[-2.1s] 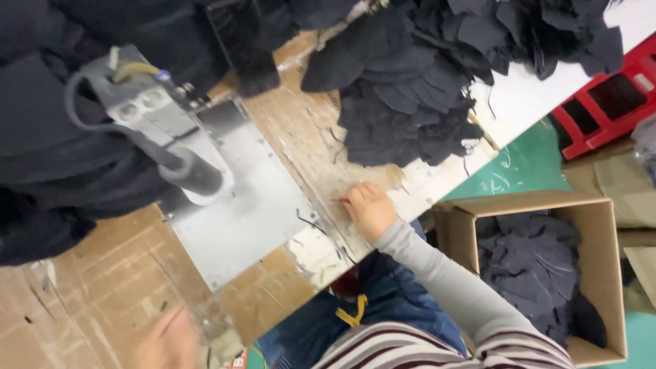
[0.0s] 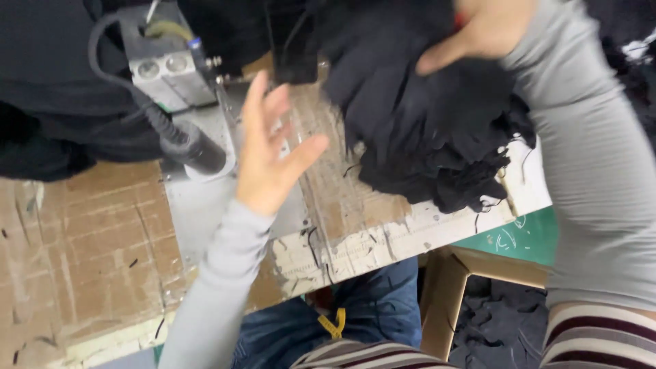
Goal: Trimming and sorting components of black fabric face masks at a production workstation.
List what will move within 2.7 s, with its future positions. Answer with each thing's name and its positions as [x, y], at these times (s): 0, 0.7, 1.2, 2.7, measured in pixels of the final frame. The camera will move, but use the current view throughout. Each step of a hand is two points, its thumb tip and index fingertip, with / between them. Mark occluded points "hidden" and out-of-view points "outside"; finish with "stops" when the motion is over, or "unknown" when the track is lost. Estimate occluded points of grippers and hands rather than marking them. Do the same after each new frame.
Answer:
red thread snips: [460, 18] [404, 141] [451, 130] [402, 261]
bunch of black fabric masks: [410, 77] [332, 158] [304, 142] [304, 142]
single black fabric mask: hidden hidden [383, 176] [326, 211]
left hand: [322, 140]/[261, 75] [292, 197]/[254, 174] [360, 190]/[356, 166] [311, 225]/[306, 196]
right hand: [431, 64]/[474, 38] [393, 155]/[401, 125] [415, 149]/[416, 143] [397, 268]/[395, 241]

